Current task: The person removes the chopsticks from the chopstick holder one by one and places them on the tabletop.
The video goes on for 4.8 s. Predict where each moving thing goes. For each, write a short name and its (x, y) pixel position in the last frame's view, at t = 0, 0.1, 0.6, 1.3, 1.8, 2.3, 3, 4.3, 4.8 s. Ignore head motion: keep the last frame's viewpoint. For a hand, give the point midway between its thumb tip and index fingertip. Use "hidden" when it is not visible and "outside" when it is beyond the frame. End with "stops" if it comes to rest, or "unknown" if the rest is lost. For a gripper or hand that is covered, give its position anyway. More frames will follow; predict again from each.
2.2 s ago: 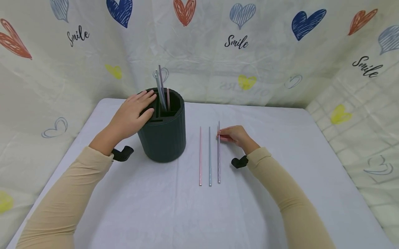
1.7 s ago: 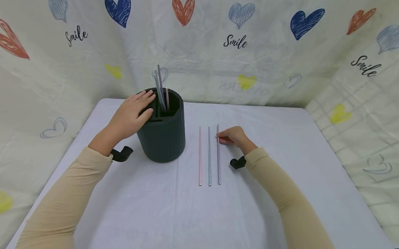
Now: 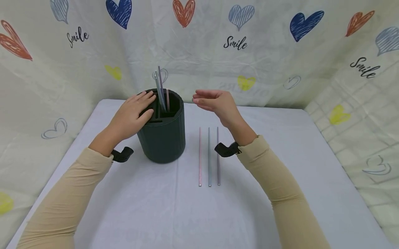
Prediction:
pink chopstick: (168, 101) (168, 101) (168, 101) (168, 101) (168, 101) (168, 100) (180, 76) (223, 111) (231, 132)
right hand: (200, 96) (198, 94) (184, 95) (175, 96) (171, 97) (171, 95) (188, 61) (233, 89) (237, 111)

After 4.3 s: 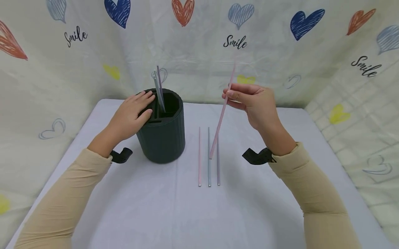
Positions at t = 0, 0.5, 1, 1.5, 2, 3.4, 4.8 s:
pink chopstick: (223, 111) (231, 132) (230, 143) (226, 150) (225, 154) stops
purple chopstick: (161, 88) (161, 88) (161, 88) (161, 88) (161, 88) (161, 88) (167, 82)
right hand: (233, 88) (237, 111) (235, 121) (232, 130) (229, 134) (187, 79) (169, 67)

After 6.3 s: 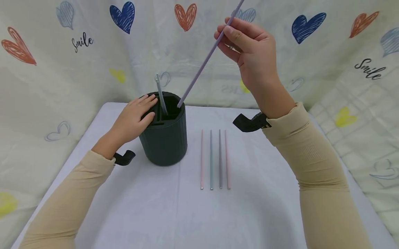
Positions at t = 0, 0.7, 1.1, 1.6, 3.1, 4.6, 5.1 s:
purple chopstick: (211, 52) (228, 104) (231, 130) (235, 146) (233, 158) stops
right hand: (232, 24) (237, 76) (236, 107) (240, 122) (238, 138) (194, 90) (172, 86)

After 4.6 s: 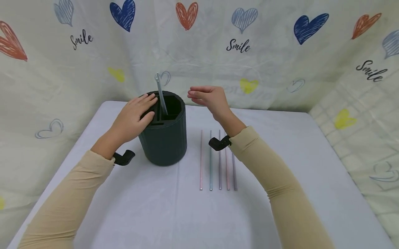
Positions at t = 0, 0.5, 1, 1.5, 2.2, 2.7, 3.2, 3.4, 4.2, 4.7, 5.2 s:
pale green chopstick: hidden hidden (162, 98) (168, 86) (192, 55) (226, 62) (237, 97) (239, 105) (237, 131) (246, 147) (242, 152)
right hand: (195, 90) (173, 86) (166, 89) (171, 77) (201, 42) (238, 44) (250, 76) (251, 88) (251, 119) (251, 130) (248, 135)

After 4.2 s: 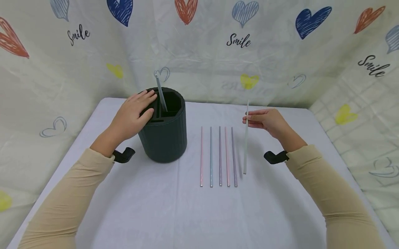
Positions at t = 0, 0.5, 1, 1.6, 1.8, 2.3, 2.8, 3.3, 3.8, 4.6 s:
pale green chopstick: (246, 137) (249, 147) (245, 152) (244, 153) (244, 153) (242, 158) stops
light blue chopstick: (161, 94) (161, 94) (161, 94) (161, 94) (161, 94) (161, 94) (161, 94) (161, 94) (162, 94) (167, 86)
right hand: (252, 116) (251, 127) (248, 132) (247, 135) (246, 135) (247, 132) (228, 107) (188, 91) (167, 93) (170, 81)

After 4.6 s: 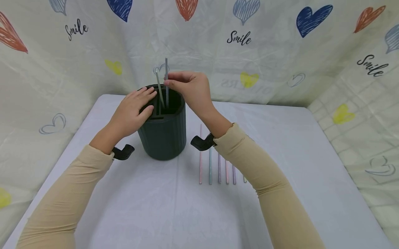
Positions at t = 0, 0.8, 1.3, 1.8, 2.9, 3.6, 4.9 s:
light blue chopstick: (167, 84) (182, 61) (210, 49) (241, 69) (258, 108) (256, 134) (250, 151)
right hand: (170, 79) (190, 47) (227, 26) (256, 48) (271, 86) (263, 111) (254, 132)

